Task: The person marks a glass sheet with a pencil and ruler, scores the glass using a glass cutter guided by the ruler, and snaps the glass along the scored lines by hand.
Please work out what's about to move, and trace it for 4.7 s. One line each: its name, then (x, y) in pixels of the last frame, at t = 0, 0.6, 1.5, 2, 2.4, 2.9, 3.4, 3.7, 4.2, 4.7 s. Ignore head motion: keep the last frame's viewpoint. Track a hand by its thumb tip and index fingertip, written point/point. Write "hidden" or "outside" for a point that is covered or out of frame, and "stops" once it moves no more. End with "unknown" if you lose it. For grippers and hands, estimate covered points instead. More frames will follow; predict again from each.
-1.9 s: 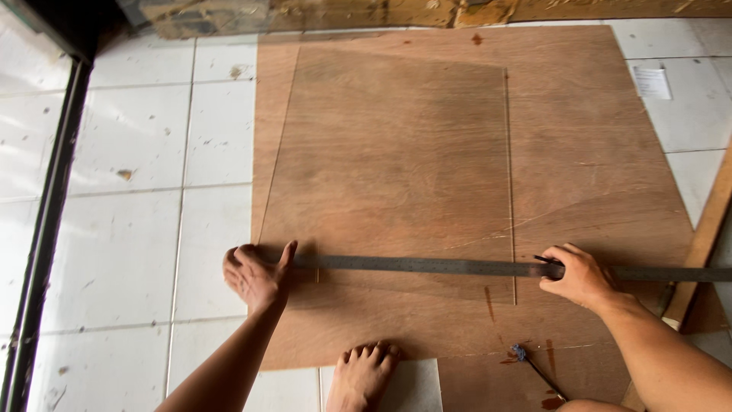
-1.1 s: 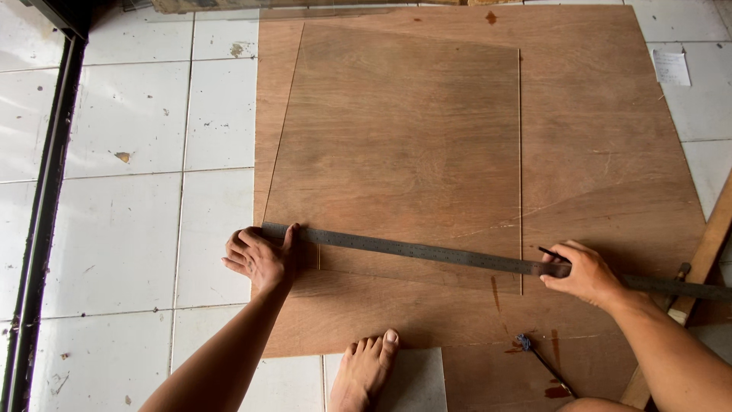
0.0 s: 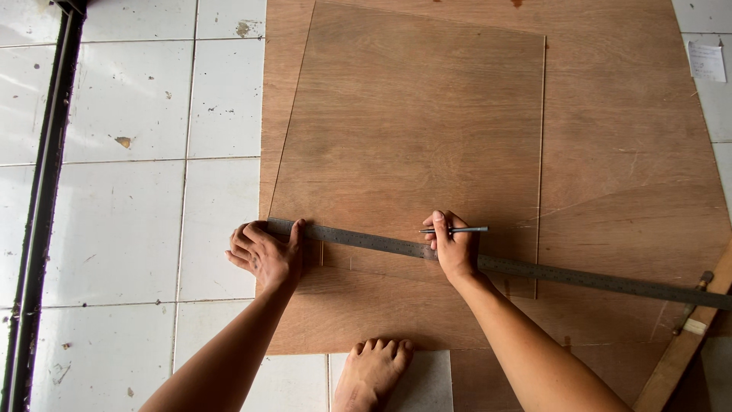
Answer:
long steel ruler: (509, 267) (506, 267) (506, 266) (506, 265) (505, 265) (506, 266) (505, 265) (505, 264) (516, 232) (506, 137)
thin dark pencil: (455, 230) (453, 236) (446, 237) (448, 237) (445, 237) (446, 240) (445, 241) (481, 219) (528, 244) (535, 162)
left hand: (303, 223)/(264, 228) (302, 223)/(262, 228) (301, 221)/(262, 227) (301, 220)/(260, 227) (301, 220)/(260, 228) (301, 220)/(260, 227) (302, 220)/(261, 227) (301, 220)/(261, 228) (314, 163)/(273, 161) (326, 94)/(289, 91)
right hand: (436, 212)/(424, 226) (430, 218)/(426, 231) (421, 223)/(428, 243) (423, 220)/(431, 242) (422, 222)/(432, 243) (422, 222)/(431, 243) (420, 222)/(431, 242) (468, 190)/(453, 194) (517, 244)/(503, 226) (529, 154)/(526, 144)

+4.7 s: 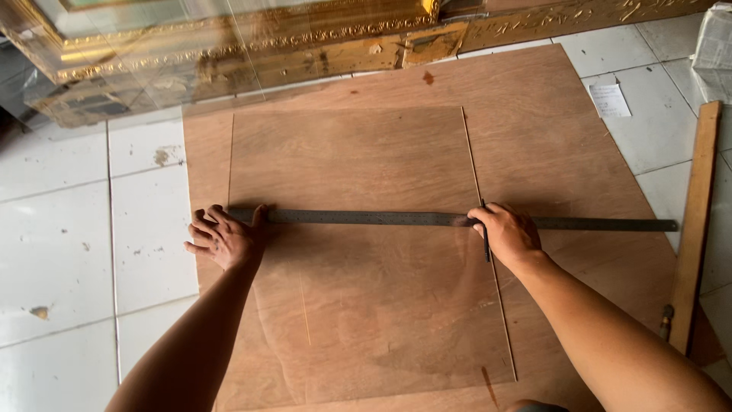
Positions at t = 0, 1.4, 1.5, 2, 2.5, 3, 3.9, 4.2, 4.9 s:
long steel ruler: (452, 220) (444, 150) (444, 153) (444, 154) (442, 152) (444, 151) (448, 152) (445, 149) (439, 151)
thin dark pencil: (485, 235) (442, 122) (445, 130) (440, 116) (415, 122) (410, 123) (422, 116) (418, 104) (395, 124)
left hand: (265, 209)/(225, 213) (264, 145)/(228, 157) (264, 145)/(227, 157) (259, 144)/(215, 164) (263, 145)/(229, 157) stops
right hand: (478, 227)/(472, 218) (425, 112)/(422, 121) (423, 115)/(423, 131) (421, 111)/(421, 104) (400, 123)/(395, 128) (394, 127)/(389, 134) (407, 116)/(402, 114) (400, 107)/(396, 105) (381, 134)/(376, 135)

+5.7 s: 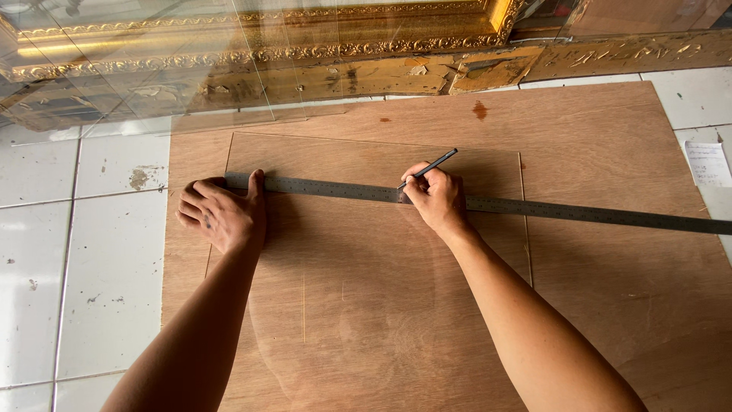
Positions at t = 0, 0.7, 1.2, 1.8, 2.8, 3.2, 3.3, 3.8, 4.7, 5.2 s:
long steel ruler: (483, 205) (483, 203) (495, 205) (503, 245) outside outside outside stops
thin dark pencil: (428, 168) (429, 169) (481, 149) (567, 255) outside outside outside outside stops
long wooden straightedge: hidden hidden hidden outside outside outside outside outside (498, 368) (416, 356)
left hand: (261, 173)/(217, 187) (262, 173)/(218, 187) (261, 173)/(216, 188) (365, 369)/(349, 323) outside/(365, 373) outside/(380, 376) outside/(400, 381) outside/(436, 397) outside/(389, 363) (423, 379)/(396, 314)
right hand: (409, 180)/(403, 180) (409, 178)/(404, 179) (462, 149)/(458, 146) (537, 251)/(543, 252) outside outside outside outside outside outside

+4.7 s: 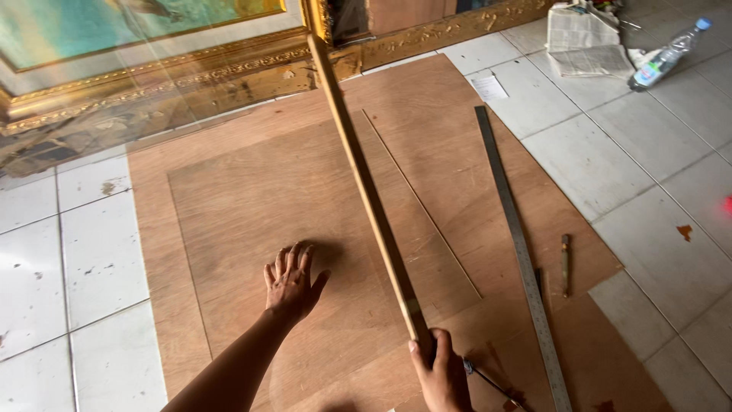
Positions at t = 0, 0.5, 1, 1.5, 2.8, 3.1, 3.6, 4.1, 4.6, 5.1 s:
long wooden straightedge: (377, 223) (334, 246) (336, 250) (334, 254) (334, 251) stops
left hand: (328, 271)/(313, 248) (333, 244)/(309, 216) (338, 248)/(315, 209) (339, 250)/(310, 207) (330, 232)/(301, 194) (330, 246)/(307, 216) (342, 247)/(315, 202) stops
right hand: (413, 343)/(426, 336) (389, 362)/(405, 339) (377, 374)/(387, 345) (383, 383)/(383, 339) (378, 365)/(379, 329) (389, 343)/(392, 309) (384, 388)/(388, 333) (387, 381)/(386, 327) stops

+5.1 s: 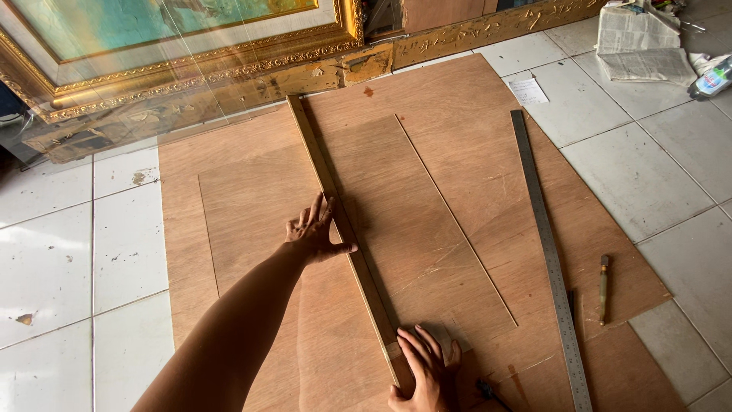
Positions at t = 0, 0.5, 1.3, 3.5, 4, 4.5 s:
stick swab with blue cloth tip: (498, 398) (498, 398) (498, 398) hidden hidden (429, 384)
left hand: (357, 249)/(334, 199) (349, 259)/(328, 196) (350, 262)/(329, 199) (359, 269)/(330, 199) stops
right hand: (394, 395)/(398, 338) outside/(420, 389) outside/(420, 394) unknown

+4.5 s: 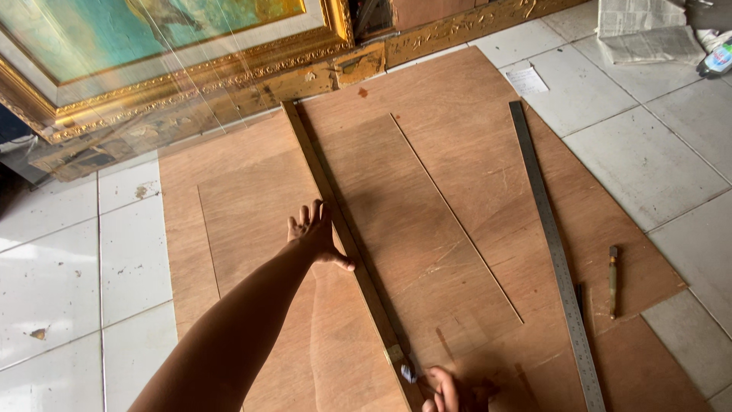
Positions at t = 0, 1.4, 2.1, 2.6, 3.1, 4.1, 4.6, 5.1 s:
stick swab with blue cloth tip: (430, 389) (418, 371) (422, 373) (417, 357) (424, 362) (350, 187) outside outside
left hand: (354, 274)/(329, 205) (354, 273)/(326, 203) (356, 273)/(327, 203) (356, 276)/(330, 210) (356, 274)/(331, 203) (348, 255)/(333, 208) (353, 274)/(324, 202) (349, 273)/(324, 206)
right hand: (434, 402)/(427, 372) (405, 407)/(415, 376) (409, 386)/(422, 359) (417, 363)/(415, 357) (430, 368)/(422, 357) (337, 180)/(336, 178) outside (598, 283)/(618, 271)

